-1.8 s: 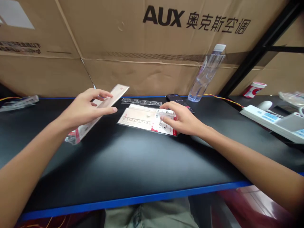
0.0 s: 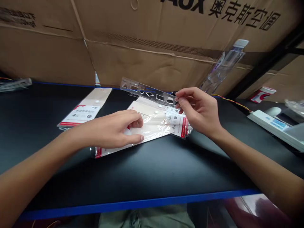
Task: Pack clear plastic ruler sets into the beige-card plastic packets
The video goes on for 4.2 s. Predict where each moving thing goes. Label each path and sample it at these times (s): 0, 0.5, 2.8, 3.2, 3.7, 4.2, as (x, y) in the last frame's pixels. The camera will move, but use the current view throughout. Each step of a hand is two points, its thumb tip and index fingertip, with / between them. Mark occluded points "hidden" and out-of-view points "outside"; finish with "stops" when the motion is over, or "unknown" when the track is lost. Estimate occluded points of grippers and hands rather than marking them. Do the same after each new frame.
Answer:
beige-card plastic packet: (138, 130) (147, 117) hidden (36, 115) (36, 115) (39, 116)
left hand: (142, 139)/(141, 130) (147, 132)/(148, 136) unknown
right hand: (181, 102)/(177, 98) (181, 102)/(176, 98) (194, 93)/(192, 89) (195, 91)/(192, 89) (203, 92)/(207, 86) (203, 96)/(209, 87)

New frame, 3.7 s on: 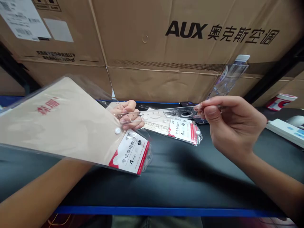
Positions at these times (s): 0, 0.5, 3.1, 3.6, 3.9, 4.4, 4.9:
beige-card plastic packet: (81, 128) (82, 129) hidden (145, 117) (139, 105) (138, 103) (135, 102)
clear plastic stencil ruler: (159, 113) (162, 113) (165, 90) (164, 118) (153, 123) stops
right hand: (205, 108)/(207, 104) (206, 112)/(209, 105) (196, 108)/(191, 110) (180, 126)/(181, 127) (175, 148)/(179, 151) (176, 152)/(179, 155) (175, 151)/(179, 154)

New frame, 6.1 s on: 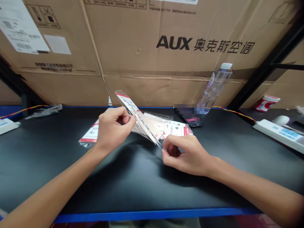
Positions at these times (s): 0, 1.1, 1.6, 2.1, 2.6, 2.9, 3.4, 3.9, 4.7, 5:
beige-card plastic packet: (135, 118) (136, 118) (135, 118) (136, 118) (135, 118) (136, 117) (136, 115) (137, 117) (143, 120) (143, 120)
left hand: (133, 119)/(124, 126) (132, 118)/(123, 126) (131, 119)/(123, 125) (130, 121)/(122, 126) (131, 120)/(119, 125) (130, 122)/(118, 126) (131, 121)/(119, 126) (134, 123)/(122, 128) (139, 127)/(127, 135) (140, 126)/(126, 133)
right hand: (166, 154)/(169, 155) (168, 150)/(172, 152) (168, 153)/(171, 156) (168, 151)/(171, 153) (168, 151)/(171, 153) (168, 152)/(172, 154) (168, 155)/(171, 156) (168, 153)/(172, 154) (165, 154)/(167, 155) (165, 148)/(166, 148)

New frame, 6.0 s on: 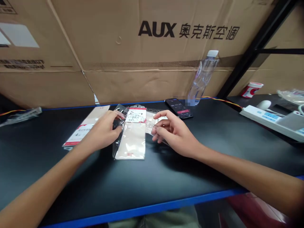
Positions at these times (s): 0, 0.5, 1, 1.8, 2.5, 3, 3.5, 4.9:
beige-card plastic packet: (133, 134) (131, 135) (129, 133) (123, 123) (126, 123) (138, 138) (141, 140) (142, 122)
clear plastic stencil ruler: (140, 124) (115, 109) (105, 116) (111, 117) (113, 112) (127, 119) (105, 131) (97, 137)
left hand: (123, 127)/(125, 120) (125, 113)/(123, 113) (108, 111)/(106, 113) (118, 115)/(116, 112) (119, 113)/(123, 106) (133, 120)/(134, 112) (120, 121)/(120, 112) (117, 128)/(123, 124)
right hand: (157, 131)/(155, 121) (148, 141)/(143, 137) (131, 145)/(126, 136) (125, 137)/(130, 130) (125, 135)/(126, 127) (131, 123)/(129, 109) (144, 126)/(137, 117) (149, 108)/(147, 110)

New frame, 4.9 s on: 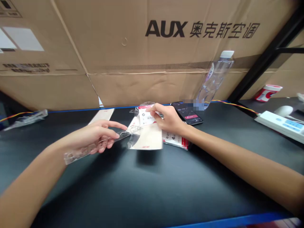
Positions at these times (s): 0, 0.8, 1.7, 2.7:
beige-card plastic packet: (148, 129) (147, 127) (141, 143) (146, 141)
clear plastic stencil ruler: (101, 146) (105, 142) (127, 146) hidden
left hand: (122, 137)/(127, 130) (125, 131)/(131, 124) (136, 136)/(133, 127) (144, 152)/(140, 137)
right hand: (156, 114)/(154, 116) (154, 116)/(153, 118) (140, 144)/(126, 126) (147, 136)/(140, 133)

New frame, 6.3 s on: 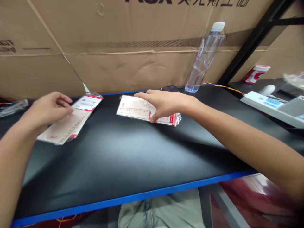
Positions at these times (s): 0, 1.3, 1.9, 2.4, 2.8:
beige-card plastic packet: (72, 119) (77, 83) (97, 93) (121, 108) (81, 116)
clear plastic stencil ruler: (74, 125) (63, 81) (88, 92) (107, 101) hidden
beige-card packet with ruler inside: (147, 111) (148, 113) (150, 77) (146, 129) (143, 126)
left hand: (74, 114)/(72, 105) (76, 91)/(72, 89) (85, 94)/(83, 93) (114, 108)/(115, 110) (100, 105)/(90, 103)
right hand: (153, 121)/(137, 101) (151, 115)/(148, 106) (147, 86)/(148, 85) (141, 103)/(144, 103) (144, 129)/(137, 114)

